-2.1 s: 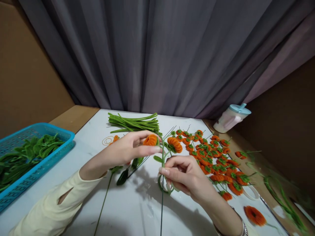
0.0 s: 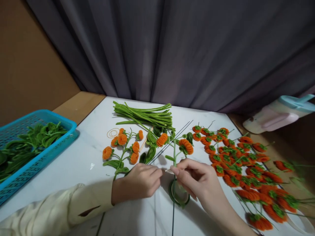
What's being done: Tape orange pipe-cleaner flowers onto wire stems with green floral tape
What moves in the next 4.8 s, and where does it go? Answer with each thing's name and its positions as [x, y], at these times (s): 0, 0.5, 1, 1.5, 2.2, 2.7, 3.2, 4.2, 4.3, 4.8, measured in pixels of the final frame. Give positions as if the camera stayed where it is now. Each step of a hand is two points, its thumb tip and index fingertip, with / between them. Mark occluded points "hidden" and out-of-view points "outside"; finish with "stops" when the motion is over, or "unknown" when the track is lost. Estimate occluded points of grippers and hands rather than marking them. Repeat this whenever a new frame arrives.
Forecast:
wire stem with two orange flowers: [175, 159] [174, 159] [174, 160] [174, 159] [174, 160] [174, 159] [173, 160] [173, 167] stops
left hand: [158, 177]/[158, 183] [130, 130]/[126, 131] [119, 138]/[123, 140] [120, 140]/[125, 140] [123, 140]/[124, 142] unknown
right hand: [170, 169]/[176, 178] [171, 167]/[177, 179] [170, 167]/[176, 180] [170, 167]/[176, 180] [171, 168]/[177, 181] [170, 168]/[176, 181] [170, 168]/[176, 181] [171, 175]/[180, 195] [170, 175]/[178, 194] [175, 178]/[182, 201]

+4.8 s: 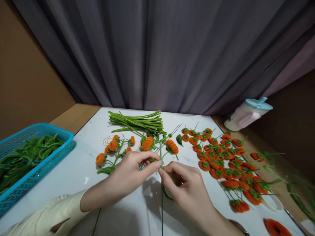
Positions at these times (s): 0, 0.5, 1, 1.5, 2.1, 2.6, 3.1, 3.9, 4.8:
wire stem with two orange flowers: [161, 159] [161, 160] [162, 162] [164, 163] [162, 165] [163, 169] [163, 164] [159, 163] [165, 168]
left hand: [161, 162]/[160, 169] [164, 160]/[159, 166] [165, 158]/[159, 169] [170, 162]/[162, 172] [158, 159]/[155, 171] [154, 174]/[153, 176] [149, 162]/[155, 164] [166, 145]/[164, 149] [169, 148]/[167, 150]
right hand: [162, 169]/[168, 186] [163, 167]/[165, 183] [163, 173]/[162, 182] [163, 180]/[160, 186] [160, 173]/[162, 188] [167, 177]/[166, 196] [167, 177]/[163, 191] [163, 175]/[160, 192] [166, 180]/[160, 189]

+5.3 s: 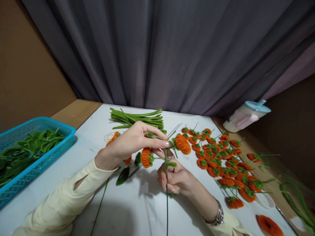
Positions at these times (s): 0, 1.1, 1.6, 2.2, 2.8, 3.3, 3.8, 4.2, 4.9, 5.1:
wire stem with two orange flowers: [166, 163] [163, 158] [168, 154] [173, 149] [166, 152] stops
left hand: [171, 146]/[170, 145] [174, 142]/[171, 145] [121, 141]/[122, 140] [115, 144]/[116, 143] [177, 230]/[166, 222] [174, 213]/[173, 221] [173, 209]/[173, 221] [174, 208]/[174, 221] [176, 206]/[173, 224] [176, 207]/[173, 224]
right hand: [166, 176]/[161, 187] [160, 168]/[159, 183] unknown

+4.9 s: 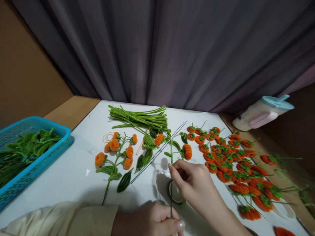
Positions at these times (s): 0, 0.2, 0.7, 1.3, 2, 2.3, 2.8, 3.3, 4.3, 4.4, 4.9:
left hand: [186, 224]/outside [185, 225]/outside [185, 224]/outside [186, 222]/outside [186, 222]/outside [185, 221]/outside [184, 229]/outside [185, 229]/outside [185, 224]/outside [185, 224]/outside [183, 233]/outside
right hand: [170, 165]/[181, 181] [170, 165]/[181, 181] [170, 165]/[179, 182] [169, 166]/[178, 182] [168, 166]/[177, 182] [169, 166]/[177, 183] [168, 169]/[174, 183] [168, 168]/[176, 183] [168, 168]/[173, 182] [168, 168]/[173, 182] [170, 167]/[177, 183]

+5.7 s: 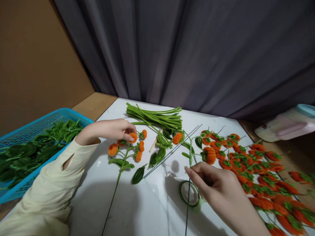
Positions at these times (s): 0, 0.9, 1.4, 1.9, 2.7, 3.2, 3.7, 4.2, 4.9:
wire stem with two orange flowers: [190, 158] [192, 160] [202, 168] [209, 177] [213, 184] [213, 188] [228, 195] [233, 192] [223, 185]
leafy sprig with many orange flowers: [126, 155] [135, 160] stops
left hand: [134, 139]/[134, 140] [127, 132]/[132, 130] [186, 168]/[181, 171] [215, 180]/[211, 196] [196, 179]/[213, 195] [197, 176]/[200, 180] unknown
right hand: [187, 168]/[194, 186] [187, 170]/[197, 190] [200, 182]/[214, 207] [206, 194]/[211, 216] [212, 202]/outside [215, 212]/outside [233, 225]/outside [236, 215]/outside [220, 206]/outside

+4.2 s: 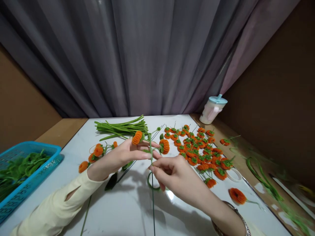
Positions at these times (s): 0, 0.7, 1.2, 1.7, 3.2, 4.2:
wire stem with two orange flowers: [151, 155] [149, 155] [149, 155] [152, 158] [149, 161] [152, 164]
left hand: [150, 156]/[157, 145] [154, 151]/[157, 149] [154, 151]/[157, 150] [157, 151]/[158, 150] [154, 153]/[155, 149] [154, 154]/[147, 156]
right hand: [155, 168]/[161, 185] [149, 167]/[156, 184] [147, 168]/[158, 184] [154, 171]/[163, 182] [146, 173]/[151, 179] [149, 173]/[146, 178]

